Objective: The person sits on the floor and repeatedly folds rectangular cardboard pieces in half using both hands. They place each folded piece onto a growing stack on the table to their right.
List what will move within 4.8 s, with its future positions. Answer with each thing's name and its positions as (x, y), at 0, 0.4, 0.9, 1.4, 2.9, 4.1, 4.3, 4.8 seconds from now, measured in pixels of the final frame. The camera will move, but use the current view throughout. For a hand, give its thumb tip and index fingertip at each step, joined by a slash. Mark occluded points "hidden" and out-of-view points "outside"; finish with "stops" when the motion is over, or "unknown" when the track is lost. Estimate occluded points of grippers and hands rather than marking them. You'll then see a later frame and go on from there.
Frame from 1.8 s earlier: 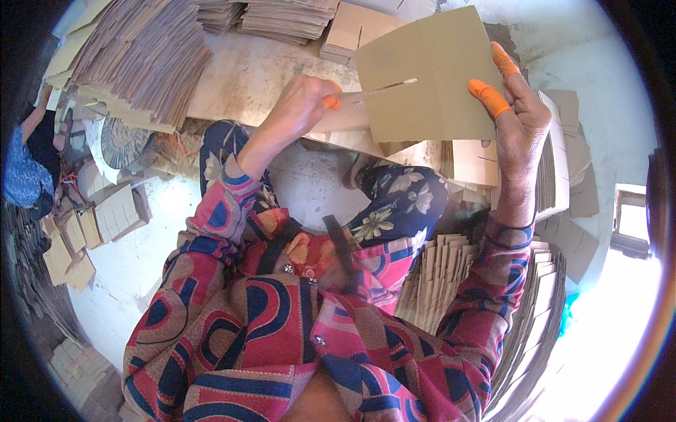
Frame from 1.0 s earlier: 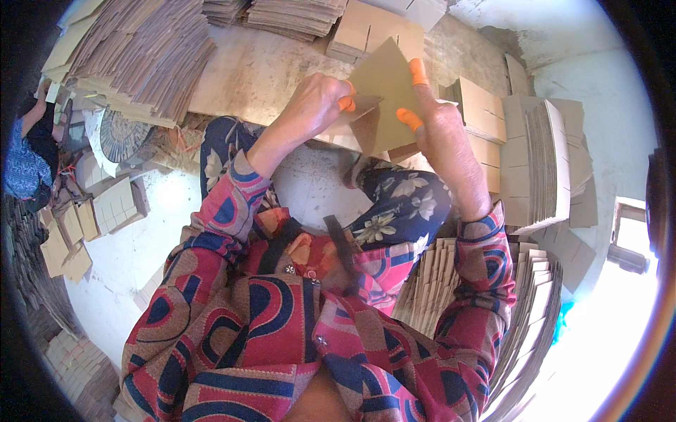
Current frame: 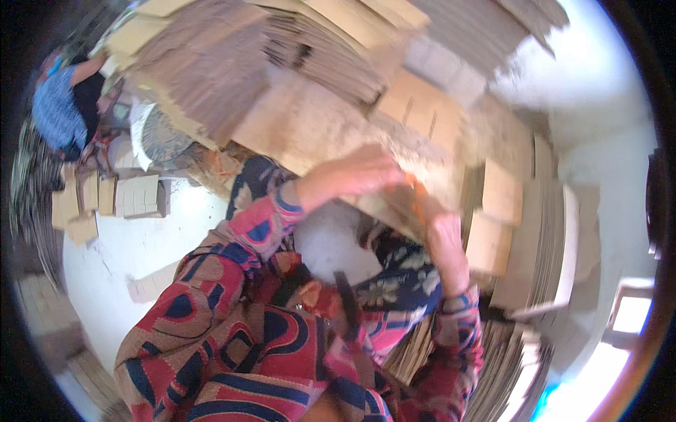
interlocked cardboard divider: (401, 198) (423, 149) outside outside hidden hidden hidden hidden
two-slot cardboard divider panel: (420, 109) (420, 109) (420, 109) (420, 109) (428, 114) (416, 185) stops
single-slot cardboard piece: (489, 243) (489, 243) (489, 243) (489, 243) (507, 244) (500, 196) (497, 192) (490, 191)
left hand: (390, 184)/(405, 183) (376, 187)/(397, 164) (150, 29)/(151, 13) (324, 158)/(321, 132) (427, 131)/(418, 127) (400, 180)/(402, 179) stops
right hand: (425, 212)/(422, 183) (446, 232)/(457, 219) (431, 244)/(438, 229) (476, 247)/(499, 246) (488, 273)/(509, 258) (516, 224)/(547, 197) (518, 219)/(547, 189) (511, 210)/(537, 179)

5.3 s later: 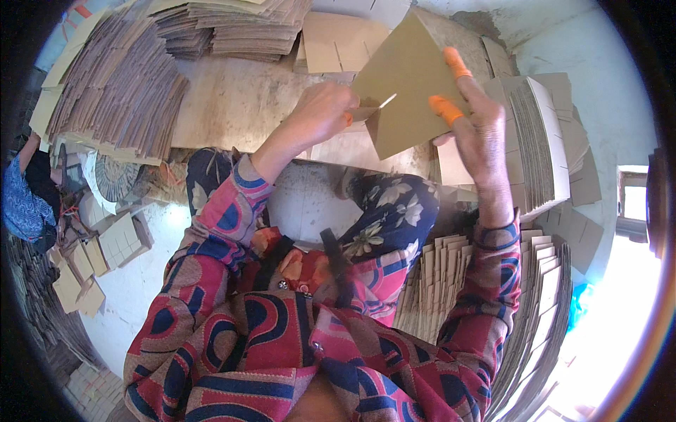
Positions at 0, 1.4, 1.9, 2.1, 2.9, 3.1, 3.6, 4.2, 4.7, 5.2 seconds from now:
two-slot cardboard divider panel: (357, 116) (348, 115) (343, 116) (343, 118) (331, 114) (336, 122) (343, 113) (348, 137) (338, 139) outside
single-slot cardboard piece: (407, 87) (375, 115) (374, 113) (375, 114) (377, 142) (378, 149) (377, 95) (378, 116) hidden hidden
single-slot cardboard piece: (454, 165) (454, 165) (472, 155) (495, 147) (350, 81) (331, 93) (319, 111) (335, 141) hidden hidden
left hand: (345, 115)/(341, 111) (327, 118)/(316, 98) (320, 122)/(310, 93) (319, 121)/(308, 92) (320, 114)/(322, 109) (325, 114)/(326, 111) (325, 122)/(318, 73) (315, 127)/(318, 100) (313, 140)/(318, 130) (260, 0)/outside
right hand: (439, 102)/(447, 54) (440, 161)/(457, 162) (459, 163)/(467, 164) (488, 159)/(505, 149) (406, 80)/(419, 29) (373, 96)/(377, 49) (355, 135)/(357, 90) (372, 146)/(394, 101) (383, 146)/(380, 137) (449, 108)/(475, 86)

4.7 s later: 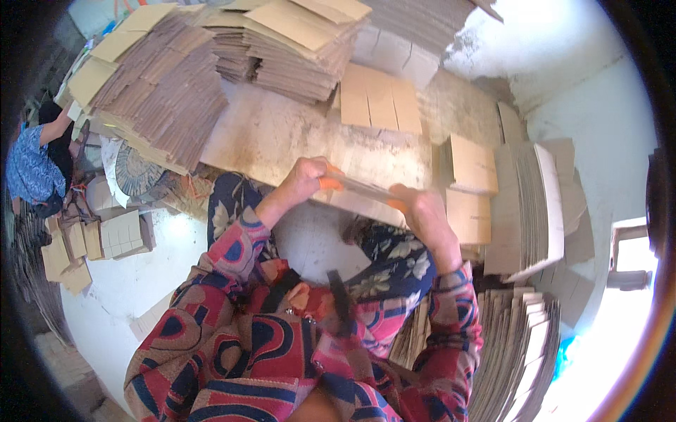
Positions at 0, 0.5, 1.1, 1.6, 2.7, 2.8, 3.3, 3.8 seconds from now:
two-slot cardboard divider panel: (361, 188) (355, 18) (303, 28) (298, 34) stops
two-slot cardboard divider panel: (380, 100) (380, 100) (380, 100) (380, 100) (379, 95) (384, 94) (376, 149) (375, 162)
single-slot cardboard piece: (473, 164) (473, 164) (473, 164) (473, 164) (486, 142) (490, 142) (497, 156) (463, 144)
left hand: (337, 184)/(343, 176) (322, 50)/(332, 33) (284, 51)/(292, 21) (294, 63)/(293, 39) (365, 121)/(365, 115) (368, 114)/(370, 110) (364, 136)/(361, 130) (369, 153)/(367, 148)
right hand: (399, 200)/(398, 191) (461, 172)/(486, 155) (450, 200)/(458, 191) (445, 175)/(465, 174) (494, 184)/(515, 170) (496, 186)/(518, 172) (516, 202)/(536, 187) (494, 179)/(501, 160)

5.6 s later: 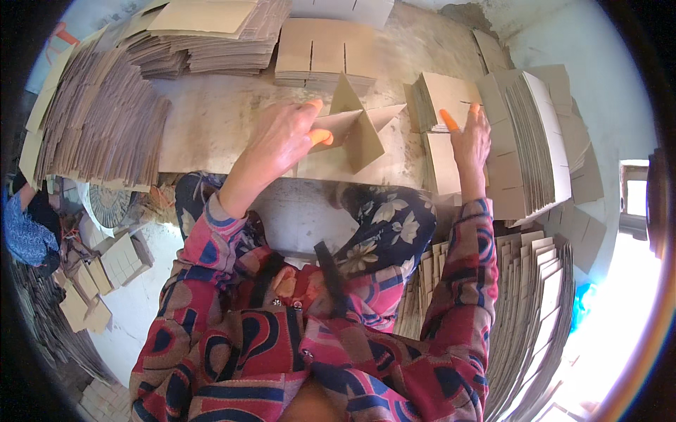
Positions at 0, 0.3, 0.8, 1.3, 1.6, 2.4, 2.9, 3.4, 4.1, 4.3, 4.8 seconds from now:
two-slot cardboard divider panel: (340, 127) (336, 131) (322, 132) (312, 136) (312, 133) (316, 143) (327, 125) (331, 148) (154, 50) hidden (43, 95)
single-slot cardboard piece: (358, 124) (356, 125) (358, 125) (364, 158) (363, 162) (364, 161) (357, 115) hidden hidden hidden hidden
single-slot cardboard piece: (451, 100) (453, 103) (474, 65) (376, 74) (372, 76) (332, 105) (327, 135) (330, 158) hidden hidden hidden
left hand: (323, 135)/(317, 111) (310, 142)/(299, 110) (288, 148)/(274, 117) (287, 135)/(285, 127) (288, 133)/(287, 127) (294, 133)/(297, 125) (302, 138)/(301, 132) (301, 137)/(287, 101) (111, 194)/(91, 176) unknown
right hand: (442, 118)/(470, 106) (429, 117)/(450, 117) (498, 82)/(508, 66) (448, 82)/(451, 43) (449, 83)/(449, 42) (374, 112)/(374, 79) (349, 119)/(390, 68) (357, 150)/(347, 127) (357, 174)/(352, 177) (372, 176)/(351, 157) (391, 164)/(387, 140)

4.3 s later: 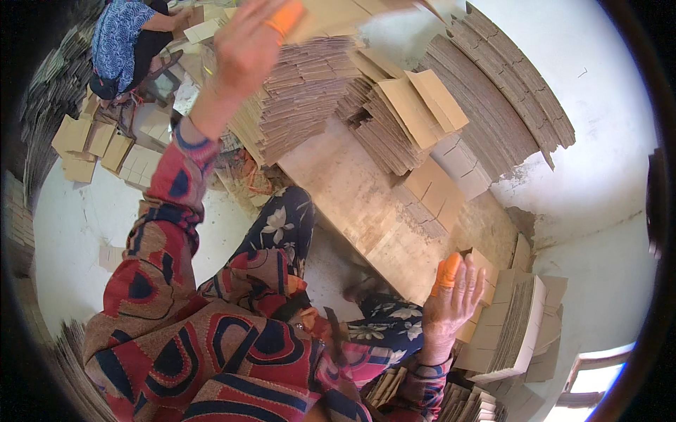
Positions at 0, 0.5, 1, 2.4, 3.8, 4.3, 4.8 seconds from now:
two-slot cardboard divider panel: (333, 15) (286, 10) (286, 10) hidden hidden hidden hidden
two-slot cardboard divider panel: (435, 192) (435, 192) (435, 192) (435, 198) (426, 259) (425, 255) (423, 253)
single-slot cardboard piece: (480, 273) (480, 273) (480, 273) (477, 265) (487, 264) (457, 256) (456, 250)
left hand: (273, 29)/(286, 14) (217, 39)/(235, 20) (379, 223)/(385, 211) (414, 211)/(417, 210) (416, 247)/(414, 248) (414, 247)/(414, 244) (415, 244)/(417, 240)
right hand: (446, 277)/(454, 261) (439, 283)/(448, 268) (457, 286)/(470, 283) (469, 283)/(472, 281) (502, 290)/(522, 268) (463, 273)/(477, 253) (465, 268)/(478, 243)

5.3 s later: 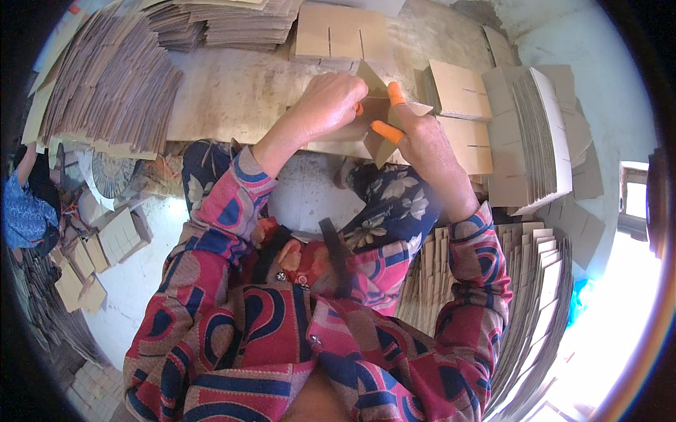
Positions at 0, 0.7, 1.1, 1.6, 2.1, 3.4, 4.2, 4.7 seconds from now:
two-slot cardboard divider panel: (361, 116) (359, 114) (357, 115) (354, 119) (338, 134) (334, 128) (353, 117) (338, 124)
single-slot cardboard piece: (378, 111) (390, 121) (376, 109) (377, 113) (385, 143) (380, 149) (375, 103) (366, 136)
single-slot cardboard piece: (461, 90) (461, 90) (460, 81) (477, 81) (404, 63) (175, 201) (299, 154) (293, 132)
left hand: (352, 102)/(349, 103) (376, 139)/(396, 88) (333, 126)/(330, 74) (341, 129)/(335, 99) (318, 131)/(317, 114) (323, 118)/(323, 111) (327, 131)/(322, 121) (308, 117)/(287, 81)
right hand: (389, 128)/(393, 94) (432, 105)/(456, 104) (443, 106)/(448, 108) (477, 101)/(479, 101) (509, 79)/(512, 50) (387, 103)/(382, 72) (366, 127)/(397, 89) (381, 135)/(380, 122)

